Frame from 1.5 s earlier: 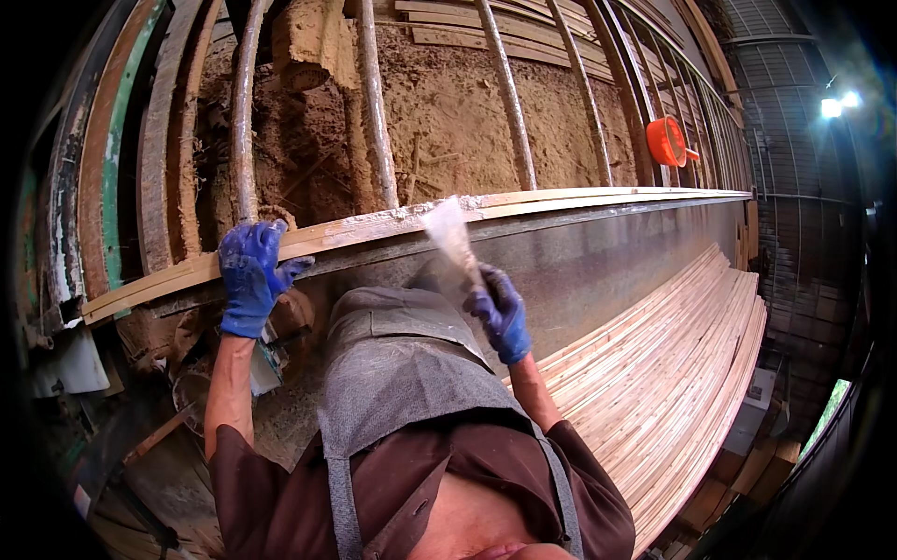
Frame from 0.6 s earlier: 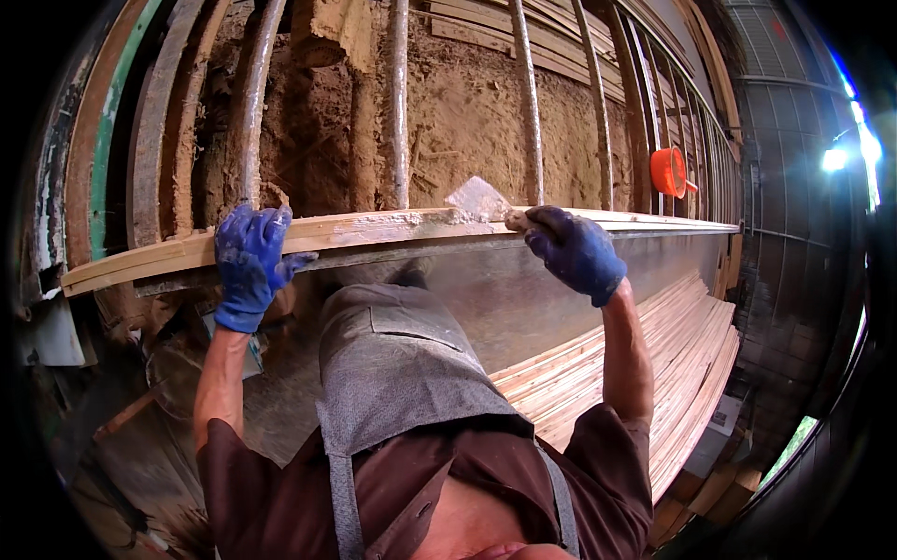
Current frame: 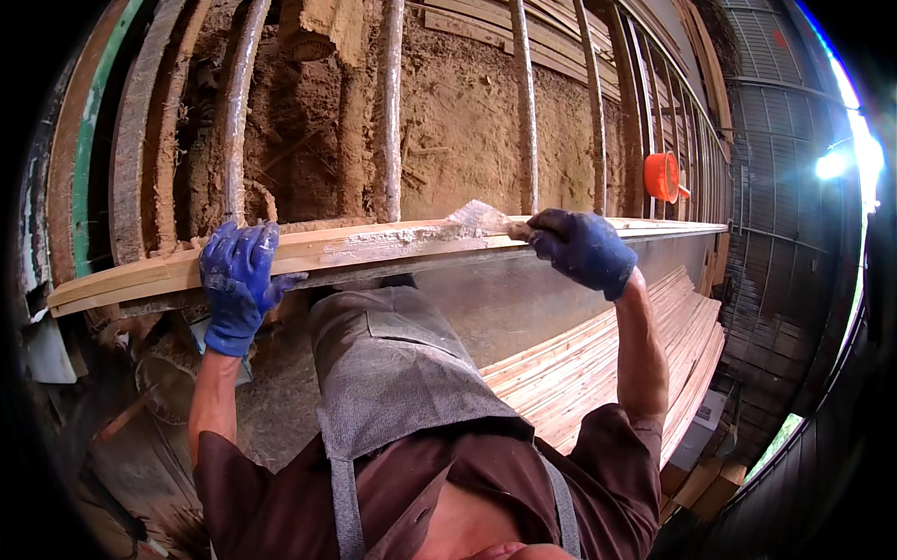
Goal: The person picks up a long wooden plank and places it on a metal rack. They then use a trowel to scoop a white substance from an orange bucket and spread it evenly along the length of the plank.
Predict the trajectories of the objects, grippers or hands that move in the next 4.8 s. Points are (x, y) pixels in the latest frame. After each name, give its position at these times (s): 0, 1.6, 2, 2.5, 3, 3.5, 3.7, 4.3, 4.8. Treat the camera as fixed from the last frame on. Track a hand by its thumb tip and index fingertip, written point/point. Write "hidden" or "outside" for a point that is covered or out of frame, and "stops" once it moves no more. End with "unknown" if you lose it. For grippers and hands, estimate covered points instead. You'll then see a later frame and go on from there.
metal putty trowel: (493, 223) (670, 234) (674, 183) (668, 191) (677, 193) (653, 175) (679, 185) (453, 238) (436, 234)
bunch of long wooden planks: (462, 235) (537, 229) (521, 220) (497, 226) (596, 224) (489, 223) (501, 218) (479, 224) (489, 229)
left hand: (304, 277)/(272, 225) (290, 269)/(261, 222) (239, 266)/(223, 227) (246, 282)/(220, 237) (212, 266)/(192, 222) (243, 243)/(219, 201) (250, 270)/(223, 233) (292, 258)/(270, 226) (297, 258)/(274, 225)
right hand: (532, 237)/(537, 229) (661, 250)/(656, 259) (683, 201)/(681, 209) (664, 208)/(663, 202) (669, 221)/(669, 218) (671, 195)/(676, 197) (679, 193)/(679, 192) (464, 282)/(469, 261) (436, 279)/(451, 259)

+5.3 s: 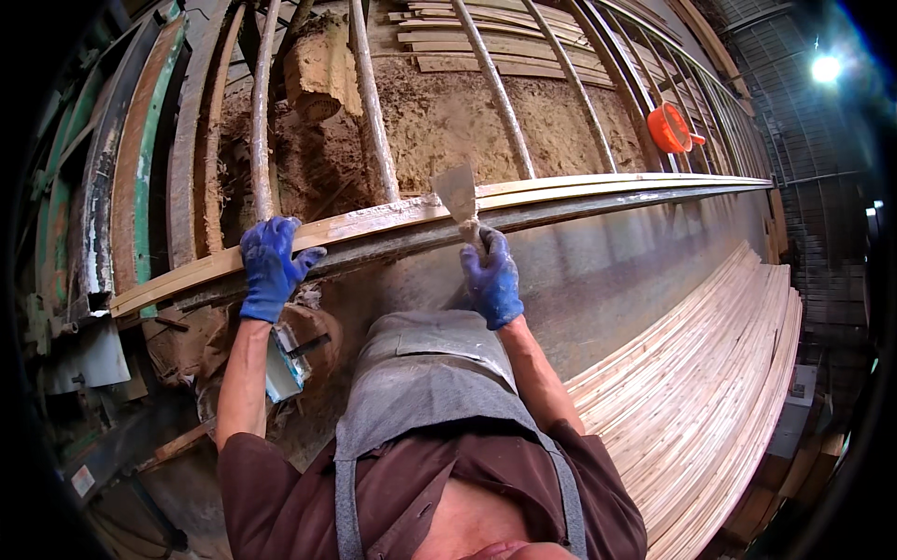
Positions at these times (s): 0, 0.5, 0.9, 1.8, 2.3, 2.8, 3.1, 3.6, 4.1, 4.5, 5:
metal putty trowel: (462, 206) (500, 196) (502, 201) (481, 217) (475, 211) (504, 208) (484, 218) (536, 192) (447, 180) (465, 180) (516, 161)
bunch of long wooden planks: (484, 197) (482, 198) (483, 200) (480, 200) (481, 202) (479, 201) (480, 201) (478, 202) (474, 217) stops
right hand: (468, 248)/(483, 231) (499, 245)/(514, 224) (504, 245)/(517, 224) (489, 259)/(501, 238) (481, 252)/(489, 238) (505, 250)/(509, 240) (491, 258)/(498, 245) (533, 238)/(546, 221) (487, 190)/(479, 175) (505, 188)/(492, 175) (542, 167)/(536, 159)

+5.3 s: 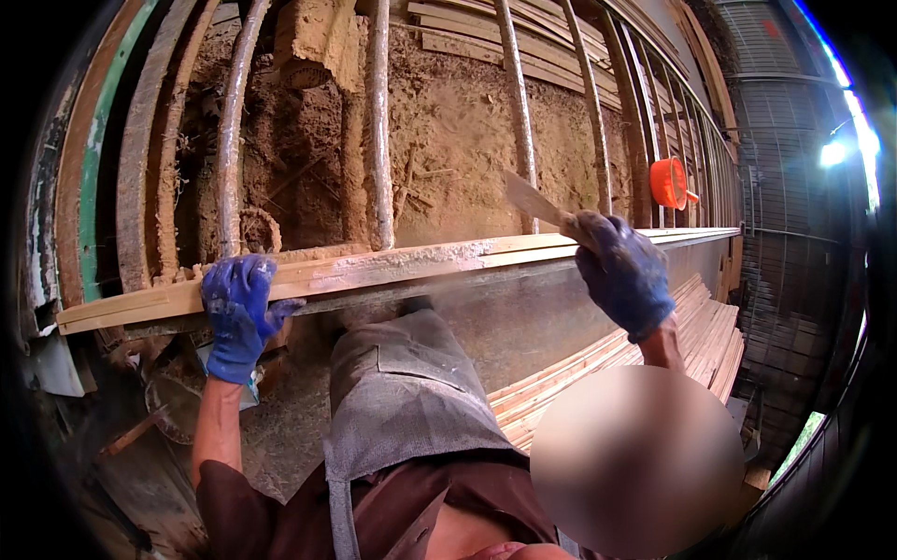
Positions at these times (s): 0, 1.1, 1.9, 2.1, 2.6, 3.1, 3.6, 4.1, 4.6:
metal putty trowel: (547, 210) (443, 244) (571, 188) (646, 209) (694, 213) (647, 168) (647, 168) (723, 227) (719, 266)
orange bucket with handle: (670, 183) (670, 183) (670, 183) (670, 183) (670, 183) (670, 183) (655, 180) (721, 220) (719, 273)
bunch of long wooden planks: (462, 255) (455, 268) (474, 260) (491, 256) (548, 245) (523, 244) (524, 235) stops
left hand: (306, 306)/(265, 262) (299, 309)/(268, 269) (291, 310)/(259, 272) (291, 306)/(257, 267) (263, 300)/(243, 267) (234, 334)/(199, 310) (469, 354)/(463, 357) (653, 291)/(643, 288) (697, 266)/(696, 259)
right hand: (585, 246)/(585, 223) (482, 271)/(471, 245) (603, 232)/(600, 206) (660, 240)/(664, 227) (695, 227)/(686, 230) (680, 198)/(683, 195) (672, 201)/(674, 196) (707, 255)/(704, 256) (697, 283)/(693, 288)

